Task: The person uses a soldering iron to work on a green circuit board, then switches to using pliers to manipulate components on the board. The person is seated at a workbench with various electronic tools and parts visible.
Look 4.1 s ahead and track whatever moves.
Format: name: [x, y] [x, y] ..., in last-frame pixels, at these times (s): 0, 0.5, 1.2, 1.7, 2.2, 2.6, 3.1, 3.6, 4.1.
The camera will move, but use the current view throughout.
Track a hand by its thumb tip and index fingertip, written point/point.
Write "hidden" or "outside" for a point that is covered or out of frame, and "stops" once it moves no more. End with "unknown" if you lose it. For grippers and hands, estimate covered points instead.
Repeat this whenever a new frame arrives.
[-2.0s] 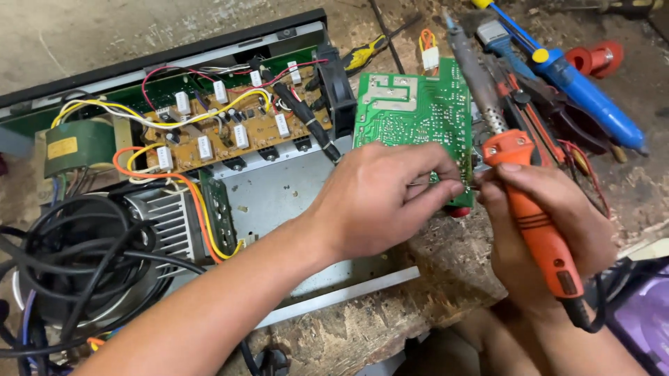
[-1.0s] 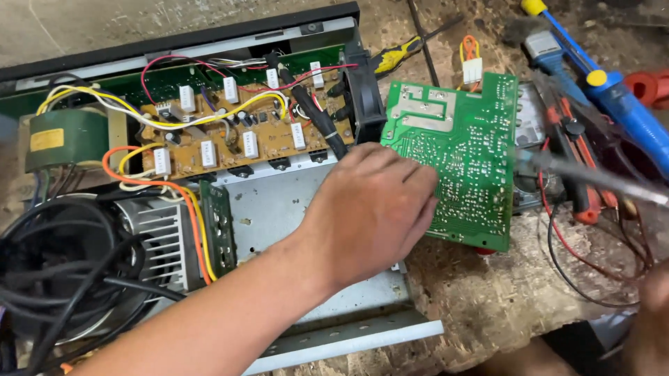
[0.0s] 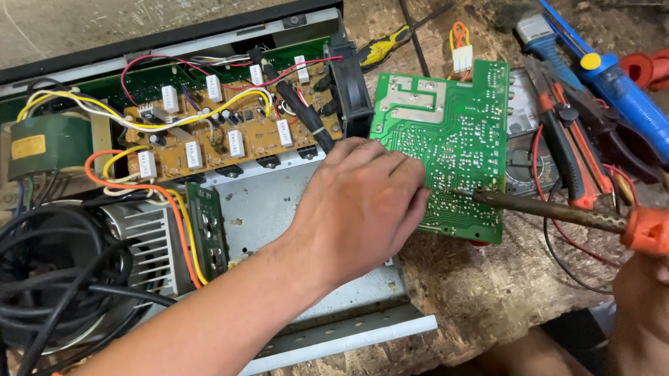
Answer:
orange soldering iron: [638, 229] [632, 232] [632, 233] [634, 233] [626, 231] stops
right hand: [656, 250]/[655, 261] [659, 245]/[658, 253] outside [655, 258]/[644, 263] outside/[657, 268] outside/[659, 273] outside/[660, 278] outside/[659, 278] [656, 256]/[663, 275]

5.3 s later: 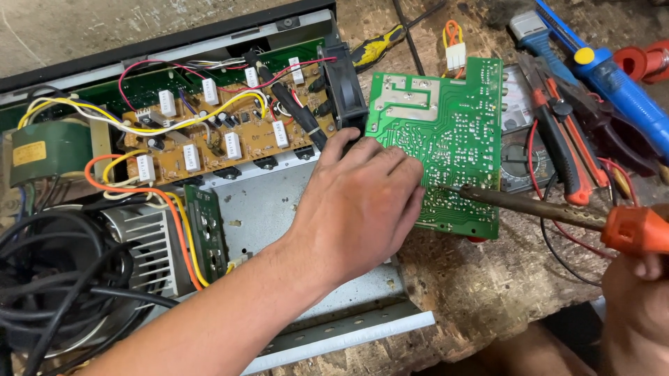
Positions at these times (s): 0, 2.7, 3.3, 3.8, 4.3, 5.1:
orange soldering iron: [619, 228] [598, 257] [600, 258] [640, 242] [646, 230] hidden
green circuit board: [437, 146] [436, 145] [437, 146] [435, 147] [436, 150] [461, 160]
left hand: [420, 186]/[404, 189] [421, 186]/[402, 192] [423, 189]/[404, 191] [423, 167]/[402, 185] [372, 169]/[401, 171] [404, 145]/[400, 153]
right hand: outside/[656, 267] [617, 294]/[643, 250] [617, 279]/[653, 246] [668, 248]/[632, 264] outside outside

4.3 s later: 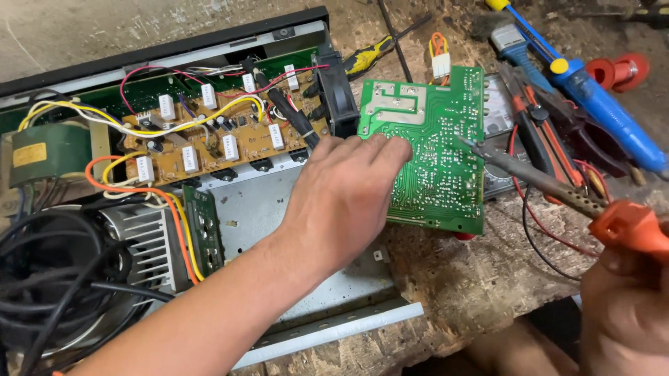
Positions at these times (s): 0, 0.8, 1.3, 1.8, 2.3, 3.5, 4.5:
orange soldering iron: [612, 220] outside outside outside outside hidden hidden
orange and black utility knife: [539, 131] [539, 131] [539, 131] [548, 143] outside [637, 204] [567, 213]
green circuit board: [422, 149] [444, 157] [443, 152] [436, 173] [419, 169] [431, 166] [429, 159]
left hand: [364, 168]/[391, 169] [393, 144]/[389, 151] [390, 136]/[386, 139] [393, 138]/[380, 136] [372, 148]/[383, 144] [403, 235]/[392, 246] [411, 229]/[399, 232]
right hand: [651, 248]/[648, 230] outside outside [545, 176]/[574, 165] outside [505, 188]/[540, 155] [456, 193]/[461, 182]

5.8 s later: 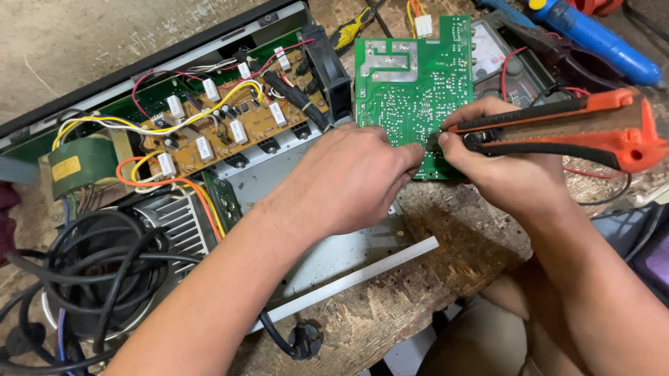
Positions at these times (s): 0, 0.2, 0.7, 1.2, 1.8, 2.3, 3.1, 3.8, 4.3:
orange and black utility knife: [554, 129] [556, 128] [556, 138] [547, 142] [550, 136] [552, 130] stops

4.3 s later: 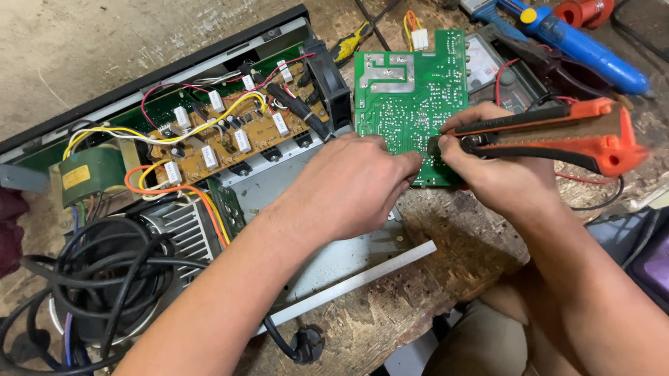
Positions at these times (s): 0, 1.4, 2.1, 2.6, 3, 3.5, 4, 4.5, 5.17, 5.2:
orange and black utility knife: [544, 137] [541, 146] [545, 161] [543, 181] [549, 168] [547, 162] [549, 158] [546, 159] [541, 158] [541, 160]
right hand: [445, 139]/[446, 132] [440, 147]/[440, 138] [444, 152]/[442, 140] [441, 158]/[442, 150] [451, 151]/[448, 142] [446, 148]/[444, 137] [448, 150]/[446, 140] [446, 148]/[444, 137] [445, 147]/[439, 136] [445, 149]/[437, 137]

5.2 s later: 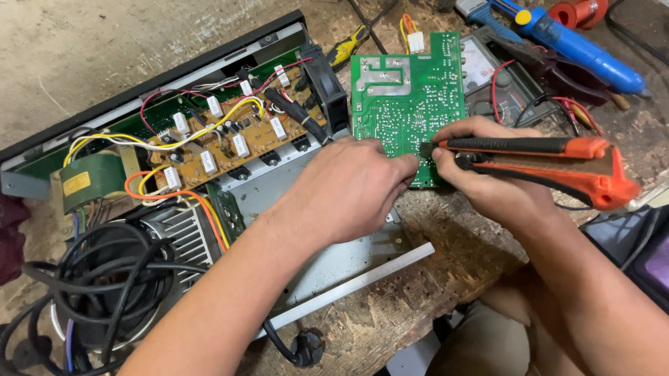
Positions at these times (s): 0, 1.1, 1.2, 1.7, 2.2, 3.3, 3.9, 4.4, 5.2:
orange and black utility knife: [536, 162] [542, 150] [541, 149] outside [553, 36] [523, 164] [517, 152] [520, 148] [521, 142]
green circuit board: [408, 112] [409, 112] [409, 111] [419, 108] [424, 112] [404, 118] [406, 121] [405, 120] [405, 115]
left hand: [405, 179]/[398, 183] [404, 180]/[398, 181] [402, 179]/[398, 181] [414, 171]/[400, 183] [402, 152]/[390, 146] [385, 143]/[383, 153] [385, 150]/[379, 150] [371, 164]/[385, 152] [385, 171]/[397, 154]
right hand: [441, 152]/[433, 140] [445, 144]/[444, 135] [444, 140]/[442, 133] [571, 77]/[593, 60] [549, 81]/[560, 64] [438, 161]/[441, 150] [442, 141]/[443, 134] [436, 140]/[436, 138] [440, 138]/[443, 139]

